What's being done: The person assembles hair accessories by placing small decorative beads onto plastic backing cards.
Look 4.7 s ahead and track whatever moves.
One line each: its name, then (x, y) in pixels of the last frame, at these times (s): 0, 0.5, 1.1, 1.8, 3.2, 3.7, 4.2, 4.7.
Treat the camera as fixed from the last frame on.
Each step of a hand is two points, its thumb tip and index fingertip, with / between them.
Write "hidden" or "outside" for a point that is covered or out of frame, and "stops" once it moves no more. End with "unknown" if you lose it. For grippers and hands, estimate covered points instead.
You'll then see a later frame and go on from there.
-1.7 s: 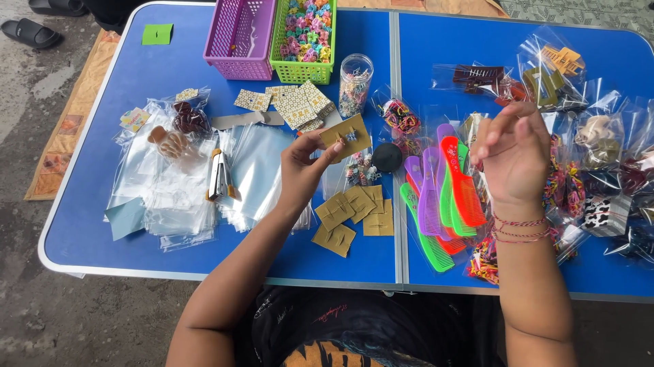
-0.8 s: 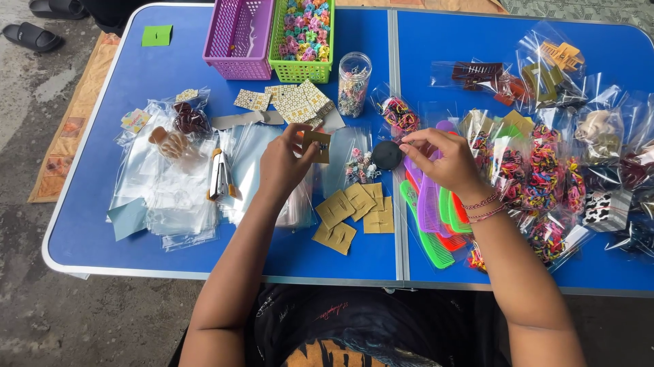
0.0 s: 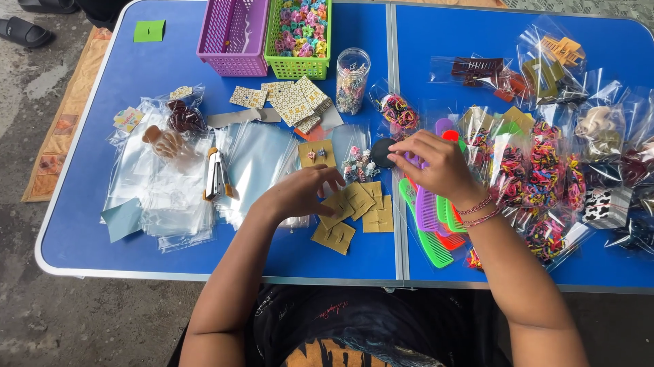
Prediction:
gold backing card: (335, 210) (340, 204) (342, 179) (354, 186) (359, 170) stops
left hand: (335, 217)/(342, 187) (342, 208)/(348, 189) (340, 164)/(349, 162) (365, 176)/(364, 168) (358, 171)/(360, 150) stops
right hand: (392, 155)/(390, 149) (365, 182)/(362, 179) (376, 166)/(378, 163) (370, 172)/(368, 170) (376, 167)/(372, 166) (374, 167)/(370, 167) (375, 167)/(369, 170) (373, 170)/(366, 174)

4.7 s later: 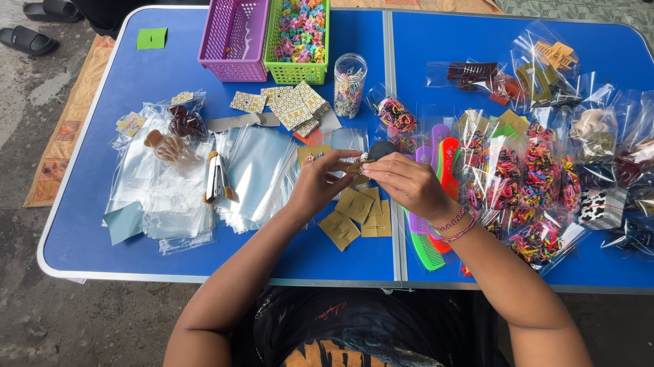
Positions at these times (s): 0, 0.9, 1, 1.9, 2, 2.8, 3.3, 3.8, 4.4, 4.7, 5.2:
gold backing card: (357, 172) (355, 170) (355, 170) (341, 147) (339, 146) (344, 148) (359, 159) stops
small pink flower clip: (362, 168) (362, 167) (362, 167) (341, 139) (338, 136) (344, 140) (361, 152) (360, 148) (362, 154) stops
left hand: (356, 177)/(361, 153) (356, 177)/(359, 153) (357, 177)/(359, 153) (340, 152)/(333, 137) (337, 151)/(329, 135) (343, 153)/(336, 136) (358, 170)/(353, 149) (356, 168)/(351, 146) (359, 172)/(354, 149) stops
right hand: (371, 173)/(364, 176) (373, 171)/(364, 176) (373, 170)/(365, 175) (373, 162)/(370, 159) (373, 169)/(369, 166) (374, 168)/(370, 166) (371, 172)/(372, 171) (369, 172)/(366, 171) (371, 173)/(365, 174) stops

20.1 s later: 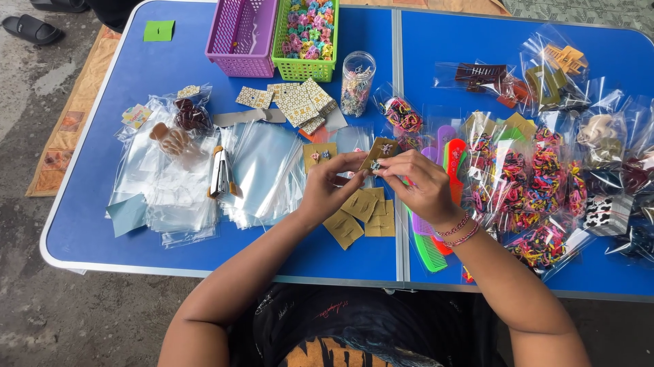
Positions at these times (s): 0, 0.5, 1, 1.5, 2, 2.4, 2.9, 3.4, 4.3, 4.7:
small teal flower clip: (375, 166) (377, 166) (373, 169) (372, 169) (370, 167) (370, 167) (370, 168) (368, 167) (362, 161) (362, 162)
right hand: (377, 169)/(383, 176) (380, 169)/(382, 178) (377, 172)/(377, 179) (379, 174)/(375, 179) (374, 170)/(375, 175) (375, 168)/(377, 174) (377, 171)/(376, 173) (373, 171)/(373, 174) (382, 166)/(385, 167) (396, 150)/(400, 139)

